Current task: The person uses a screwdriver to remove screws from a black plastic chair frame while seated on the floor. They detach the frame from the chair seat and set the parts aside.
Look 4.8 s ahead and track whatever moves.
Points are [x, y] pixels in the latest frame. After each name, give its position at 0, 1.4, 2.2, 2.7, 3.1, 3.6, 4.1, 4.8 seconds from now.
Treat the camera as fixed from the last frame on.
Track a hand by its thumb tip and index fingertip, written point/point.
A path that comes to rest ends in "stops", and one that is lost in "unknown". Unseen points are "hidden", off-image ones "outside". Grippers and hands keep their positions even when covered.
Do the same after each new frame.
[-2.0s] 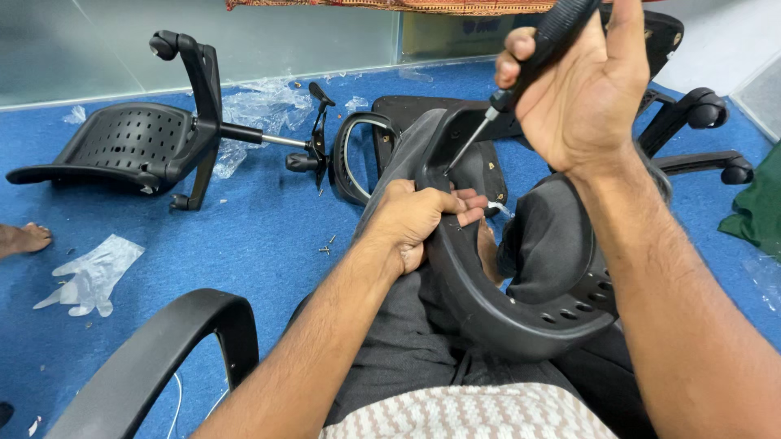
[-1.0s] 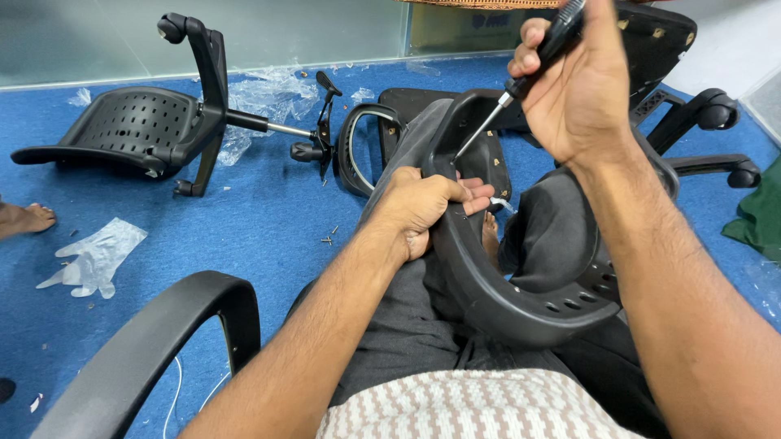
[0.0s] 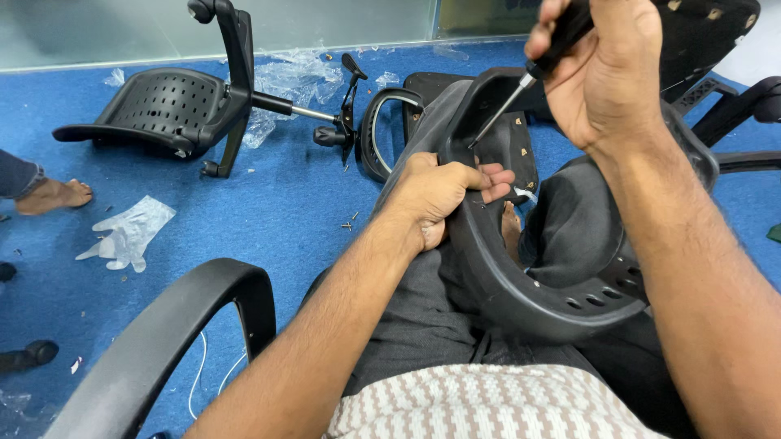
black plastic chair armrest frame: [559, 210] [565, 214] [568, 213] [572, 190] [553, 172] [568, 173] [579, 167] [592, 166]
black-handled screwdriver: [539, 66] [553, 63] [586, 68] [626, 64] [604, 103] [639, 69] [668, 99] [718, 111]
left hand: [483, 179]/[494, 172] [492, 180]/[501, 172] [496, 175]/[498, 166] [503, 163]/[500, 139] [487, 159]/[486, 131] [508, 159]/[510, 126] [512, 160]/[519, 114] [528, 165]/[534, 118]
right hand: outside/[572, 4] outside/[586, 16] outside/[623, 31] [701, 22]/outside [656, 71]/[694, 66] [712, 47]/[728, 25] [760, 75]/[753, 104] outside

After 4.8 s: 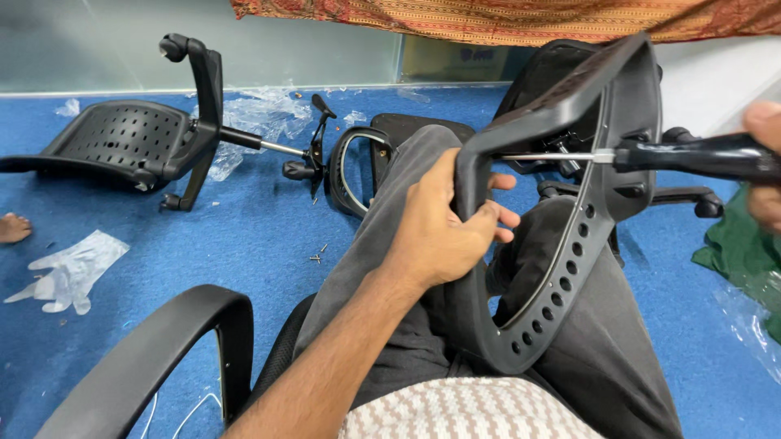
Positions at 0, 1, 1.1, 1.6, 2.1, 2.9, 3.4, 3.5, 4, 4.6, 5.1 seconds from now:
black plastic chair armrest frame: [549, 205] [528, 198] [525, 198] [515, 198] [508, 195] [510, 200] [496, 203] stops
black-handled screwdriver: [653, 156] [669, 168] [666, 161] [653, 160] [618, 131] [623, 131] [593, 124] [595, 124] [581, 144] [582, 126] [578, 131]
left hand: [493, 202]/[497, 160] [530, 190]/[528, 155] [528, 187]/[522, 159] [510, 181]/[495, 174] [496, 171]/[487, 169] [497, 181]/[489, 172] [475, 174]/[471, 157] [476, 176]/[473, 159] [469, 184]/[467, 159] stops
right hand: [719, 134]/[703, 125] [670, 205]/[685, 181] [678, 198]/[690, 173] [684, 197]/[695, 154] [671, 149]/[664, 117] [677, 86]/[664, 113] [654, 137]/[646, 90] [651, 140]/[643, 95] [638, 127]/[629, 122] [667, 88]/[645, 90] [653, 105]/[665, 106]

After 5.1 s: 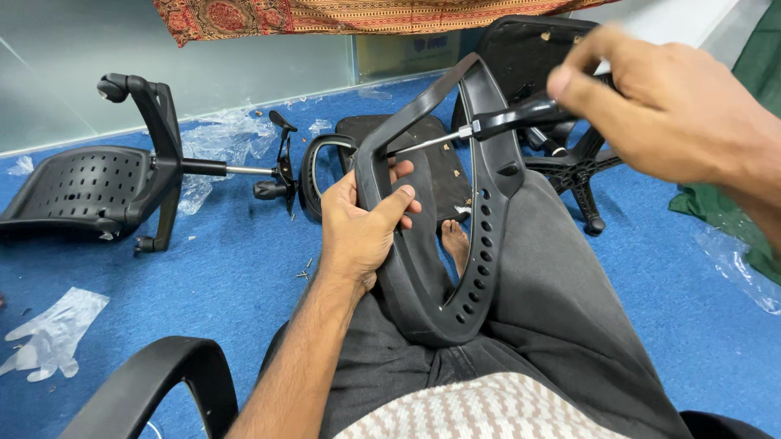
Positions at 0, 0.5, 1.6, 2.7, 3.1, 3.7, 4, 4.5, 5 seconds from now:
black plastic chair armrest frame: [438, 202] [435, 203] [435, 205] [435, 213] [433, 213] [431, 213] [423, 224] [421, 226] [418, 228]
black-handled screwdriver: [505, 119] [502, 114] [500, 116] [489, 105] [484, 96] [489, 101] [470, 117] [465, 125] [455, 120]
left hand: [408, 188]/[405, 165] [407, 189]/[402, 166] [408, 191]/[401, 167] [409, 192]/[406, 173] [414, 194]/[408, 176] [410, 193]/[404, 174] [405, 194]/[399, 185] [397, 190]/[376, 172] [394, 192]/[390, 182]
right hand: [565, 85]/[580, 82] [564, 109]/[577, 75] [560, 99]/[570, 67] [547, 99]/[552, 49] [534, 80]/[543, 48] [531, 52]/[534, 61] [509, 106]/[512, 54] [497, 112]/[503, 77] [476, 92]/[502, 62]

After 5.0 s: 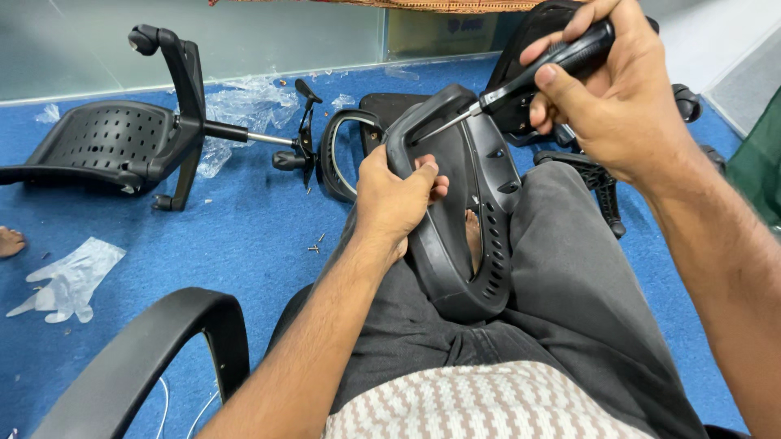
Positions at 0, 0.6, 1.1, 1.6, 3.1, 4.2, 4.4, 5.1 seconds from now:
black plastic chair armrest frame: [451, 204] [450, 208] [453, 205] [457, 204] [458, 195] [470, 129] [468, 128] [441, 164]
black-handled screwdriver: [510, 90] [512, 93] [516, 89] [513, 81] [538, 110] [569, 120] [544, 138] [553, 138]
left hand: [432, 164]/[429, 154] [433, 167]/[424, 153] [436, 165]/[428, 150] [436, 165]/[430, 149] [436, 158]/[426, 143] [410, 94]/[414, 86] [403, 93]/[409, 91] [351, 127]/[372, 147]
right hand: [537, 63]/[571, 31] [533, 52]/[561, 42] [564, 75]/[568, 34] [546, 63]/[568, 24] [592, 84]/[583, 94] [636, 79]/[615, 95] [596, 103]/[578, 117] [603, 111]/[584, 116]

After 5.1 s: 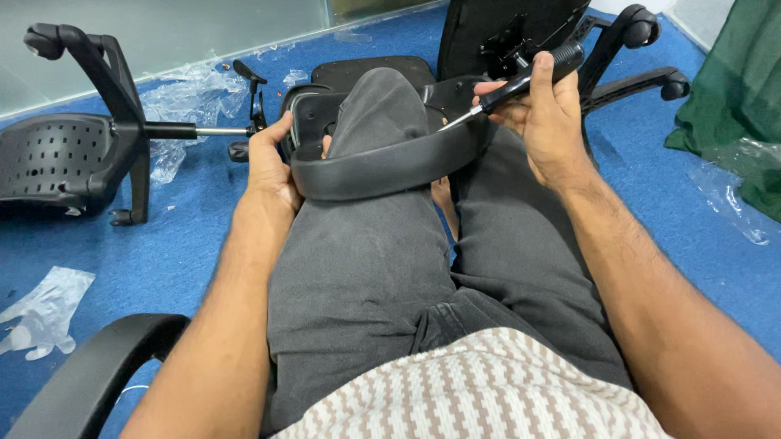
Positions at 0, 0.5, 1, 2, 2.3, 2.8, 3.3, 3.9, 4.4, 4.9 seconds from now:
black plastic chair armrest frame: [393, 140] [391, 100] [444, 57] [487, 56] [498, 65] [501, 66] [537, 70] [527, 93] [494, 92] [447, 94]
black-handled screwdriver: [503, 94] [513, 90] [516, 32] [601, 186] [603, 178] [606, 165] [595, 166] [616, 187] [615, 189] [581, 201]
left hand: [287, 116]/[316, 134] [320, 104]/[316, 88] [373, 84]/[365, 22] [427, 130]/[412, 77] [435, 135]/[419, 73] [445, 135]/[432, 87] [471, 145]/[481, 64] [474, 200]/[493, 142] [480, 216]/[478, 183] [452, 187]/[470, 166]
right hand: [549, 56]/[532, 65] [557, 49]/[542, 57] outside [614, 211]/[616, 188] [622, 204]/[621, 184] [631, 184]/[612, 151] [615, 148]/[627, 177] [639, 214]/[639, 180] [640, 216]/[629, 179] [608, 202]/[590, 212]

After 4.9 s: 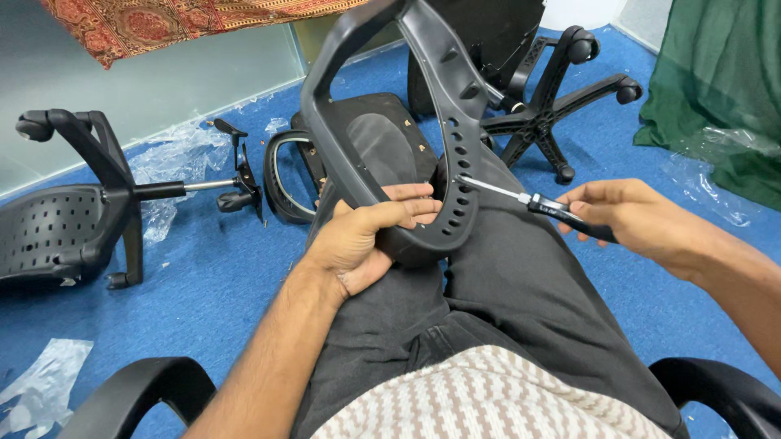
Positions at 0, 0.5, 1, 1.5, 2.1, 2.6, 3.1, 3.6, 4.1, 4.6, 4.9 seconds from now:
black plastic chair armrest frame: [397, 128] [351, 122] [356, 98] [328, 87] [326, 88] [338, 77] [336, 71] [319, 76] [311, 74] [316, 71] [321, 74]
black-handled screwdriver: [544, 206] [479, 128] [476, 111] [469, 107] [447, 104] [424, 114] [405, 124] [442, 144] [404, 158] [395, 155] [389, 155]
left hand: [412, 210]/[430, 189] [372, 222]/[397, 173] [336, 217]/[347, 146] [420, 152]/[373, 108] [408, 205]/[385, 187] [341, 213]/[328, 193] [328, 190]/[320, 168] [313, 156]/[317, 148] [313, 165]/[308, 153] [309, 163]/[310, 160] [309, 165]/[308, 161]
right hand: [567, 204]/[555, 215] [465, 132]/[475, 161] [444, 139]/[461, 147] [430, 133]/[435, 134] [412, 132]/[420, 148] [406, 134]/[431, 152] [400, 144]/[416, 155] [451, 147]/[455, 144] [409, 168]/[414, 151] [405, 168]/[410, 148] [405, 176]/[399, 146]

